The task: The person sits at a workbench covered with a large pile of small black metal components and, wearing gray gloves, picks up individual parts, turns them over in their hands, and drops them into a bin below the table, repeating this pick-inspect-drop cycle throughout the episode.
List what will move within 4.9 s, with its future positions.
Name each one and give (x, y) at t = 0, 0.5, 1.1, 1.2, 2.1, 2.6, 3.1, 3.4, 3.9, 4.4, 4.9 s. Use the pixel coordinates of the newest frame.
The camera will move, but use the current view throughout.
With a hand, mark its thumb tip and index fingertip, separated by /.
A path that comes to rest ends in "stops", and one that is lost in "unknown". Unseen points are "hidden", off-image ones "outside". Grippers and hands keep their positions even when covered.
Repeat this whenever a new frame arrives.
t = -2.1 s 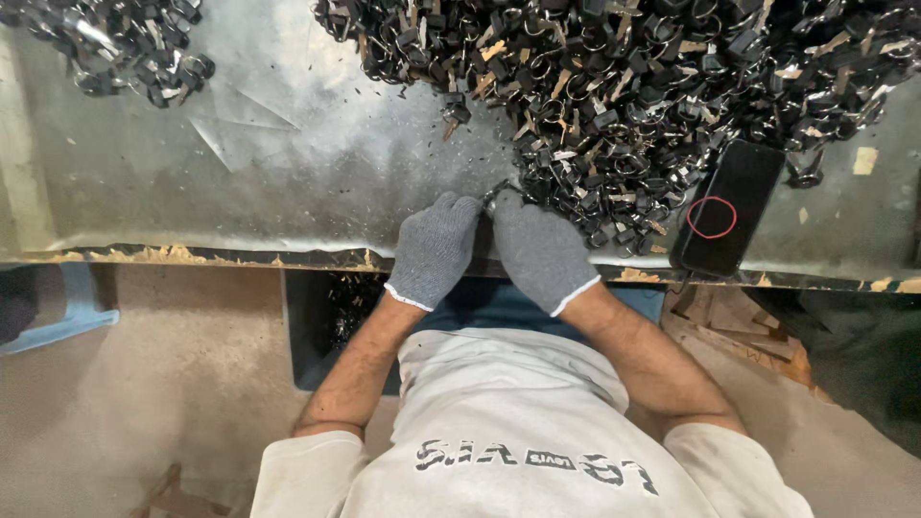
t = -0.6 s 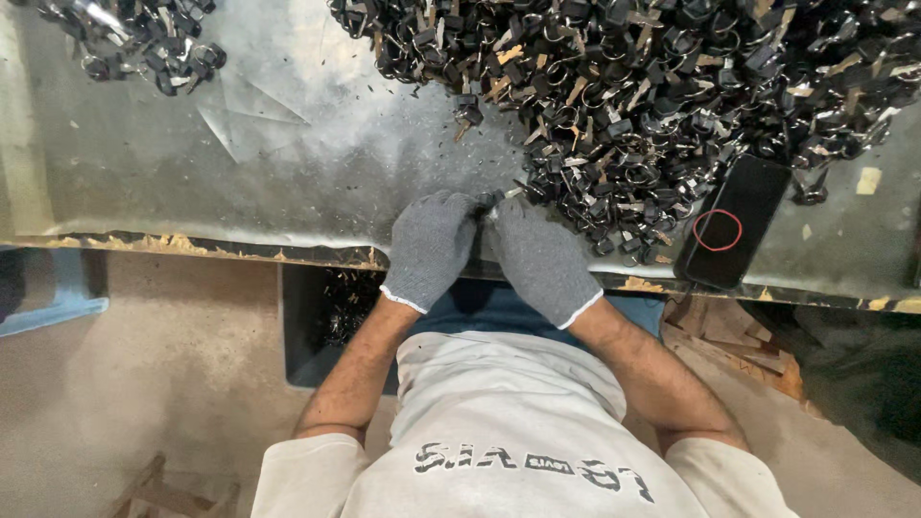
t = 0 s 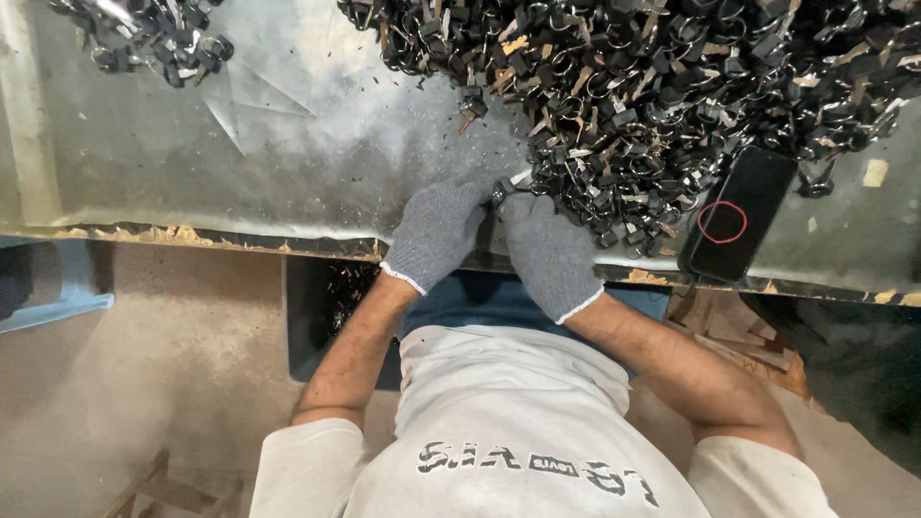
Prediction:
black-headed keys on a ring: (499, 191) (497, 199) (489, 193) (488, 197) (496, 205) (384, 172) (81, 86) stops
black-headed keys on a ring: (472, 104) (472, 104) (472, 104) (472, 104) (472, 104) (472, 104) (486, 162) (481, 197) (488, 207) stops
small metal trimming tool: (508, 207) (516, 207) (503, 203) (502, 205) (495, 226) (510, 211) (508, 224) (522, 204) (503, 212) (506, 211) (514, 218)
left hand: (477, 214)/(485, 190) (478, 218)/(474, 185) (479, 221)/(477, 191) (476, 224)/(477, 189) (482, 233)/(474, 228) (447, 192)/(436, 196) (481, 179)/(477, 156) (483, 214)/(460, 176) (474, 221)/(474, 209) (473, 220)/(477, 201) (462, 208)/(450, 160)
right hand: (512, 211)/(525, 214) (508, 228)/(523, 211) (508, 222)/(522, 208) (504, 226)/(518, 216) (508, 237)/(522, 224) (509, 231)/(522, 209) (510, 248)/(523, 215) (516, 224)/(537, 216) (510, 231)/(521, 201) stops

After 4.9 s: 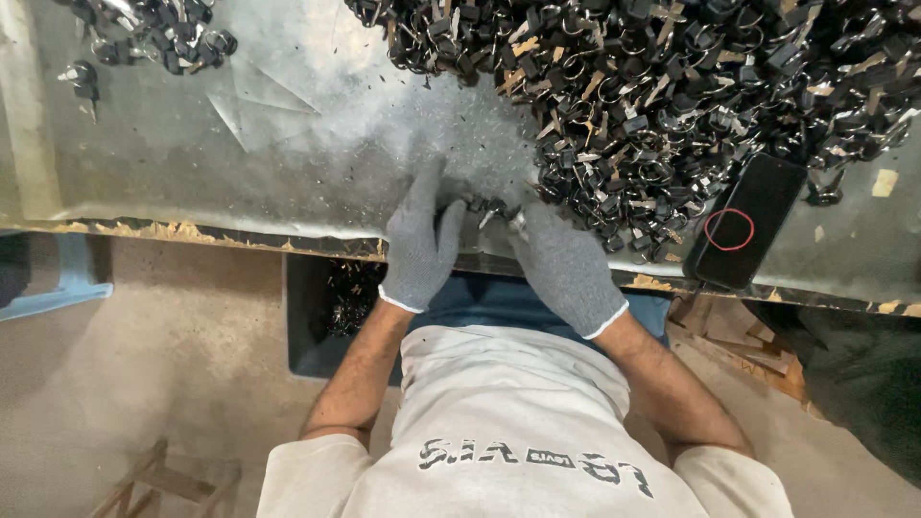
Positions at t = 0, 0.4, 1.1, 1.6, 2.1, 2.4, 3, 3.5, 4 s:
black-headed keys on a ring: (489, 209) (487, 192) (492, 180) (488, 197) (492, 188) (497, 185) (493, 205) (491, 199) (241, 34)
small metal trimming tool: (518, 220) (517, 213) hidden hidden hidden hidden hidden (501, 209) (507, 222)
left hand: (466, 210)/(455, 162) (475, 215)/(464, 196) (471, 220)/(476, 202) (472, 216)/(475, 201) (470, 222)/(477, 194) (472, 222)/(480, 194) (479, 228)/(469, 226) (475, 220)/(467, 218) (501, 144)/(500, 120)
right hand: (508, 235)/(528, 213) (510, 233)/(530, 211) (511, 217)/(514, 194) (497, 222)/(507, 198) (507, 227)/(514, 215) (490, 237)/(505, 212) (507, 235)/(519, 224) (506, 232)/(515, 195) (510, 239)/(522, 192)

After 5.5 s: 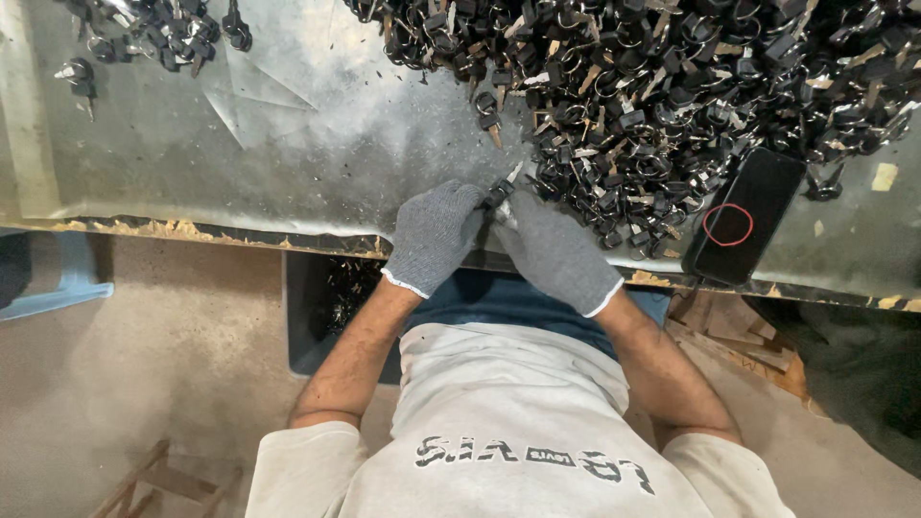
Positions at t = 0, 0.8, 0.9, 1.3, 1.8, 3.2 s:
right hand: (498, 232)/(513, 209) (500, 220)/(511, 203) (511, 221)/(521, 186) (499, 226)/(516, 220) (502, 215)/(515, 187) (500, 230)/(511, 207)

